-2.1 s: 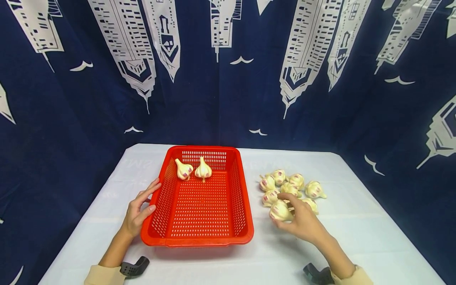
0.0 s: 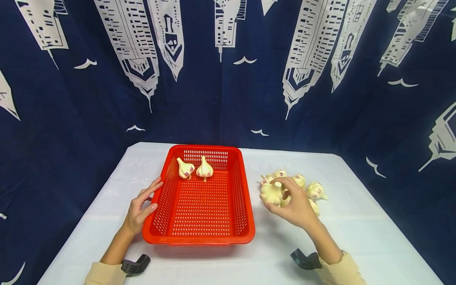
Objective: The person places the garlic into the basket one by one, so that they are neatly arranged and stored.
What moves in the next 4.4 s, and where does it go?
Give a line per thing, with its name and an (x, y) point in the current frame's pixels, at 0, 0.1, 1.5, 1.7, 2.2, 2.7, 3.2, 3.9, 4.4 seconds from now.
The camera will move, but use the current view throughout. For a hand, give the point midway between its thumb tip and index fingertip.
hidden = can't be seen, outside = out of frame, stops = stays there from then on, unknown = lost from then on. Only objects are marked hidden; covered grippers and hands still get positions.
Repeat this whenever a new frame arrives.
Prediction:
white garlic bulb: (271, 193) (268, 191) (217, 152) (211, 149) (209, 153) (216, 158) (219, 162) (217, 167) (217, 167)
right hand: (274, 194) (270, 191) (220, 155) (214, 152) (212, 155) (219, 161) (224, 165) stops

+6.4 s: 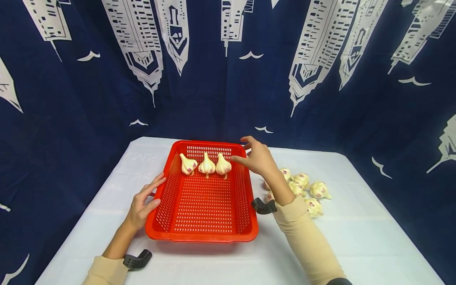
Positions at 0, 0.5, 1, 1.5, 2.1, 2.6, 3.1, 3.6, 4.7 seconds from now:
white garlic bulb: (270, 198) (270, 198) (270, 198) (270, 198) (270, 198) (275, 196) (276, 190) (275, 180) (259, 171)
right hand: (241, 150) (254, 161) (268, 173) (280, 184) (278, 191) (277, 192) (278, 186) (276, 178) (260, 170)

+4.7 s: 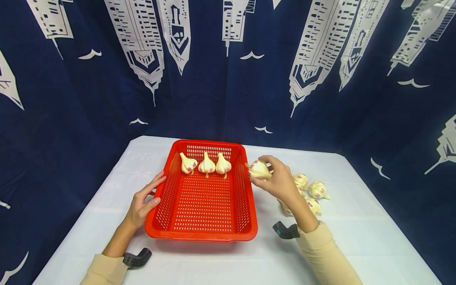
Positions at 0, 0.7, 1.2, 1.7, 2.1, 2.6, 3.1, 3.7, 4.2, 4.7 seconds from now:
white garlic bulb: (259, 170) (240, 163) (233, 157) (216, 152) (200, 147) (188, 154) (187, 165) (187, 176) stops
right hand: (260, 170) (242, 164) (237, 157) (218, 153) (203, 148) (193, 154) (191, 168) (193, 177) (194, 175) (195, 173)

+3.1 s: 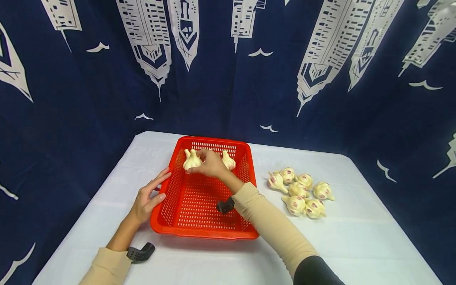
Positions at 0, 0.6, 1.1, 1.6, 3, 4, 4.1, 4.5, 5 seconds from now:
white garlic bulb: (192, 162) (193, 173) (192, 174) (194, 175) stops
right hand: (196, 165) (198, 175) (199, 172) (200, 170) (211, 155) (256, 150) (260, 150) (272, 158) (280, 170)

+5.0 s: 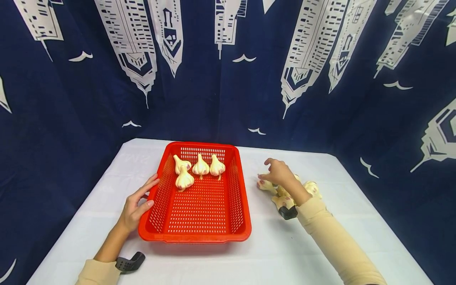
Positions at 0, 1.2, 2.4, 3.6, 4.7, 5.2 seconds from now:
white garlic bulb: (265, 184) (264, 182) (264, 172) (257, 160) (238, 152) (226, 153)
right hand: (267, 171) (268, 179) (266, 172) (259, 161) (240, 153) (230, 155)

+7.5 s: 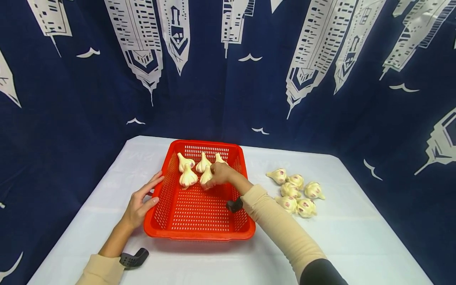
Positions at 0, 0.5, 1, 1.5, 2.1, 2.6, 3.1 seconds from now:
right hand: (212, 182) (212, 183) (215, 178) (214, 165) (234, 156) (259, 166) (279, 174)

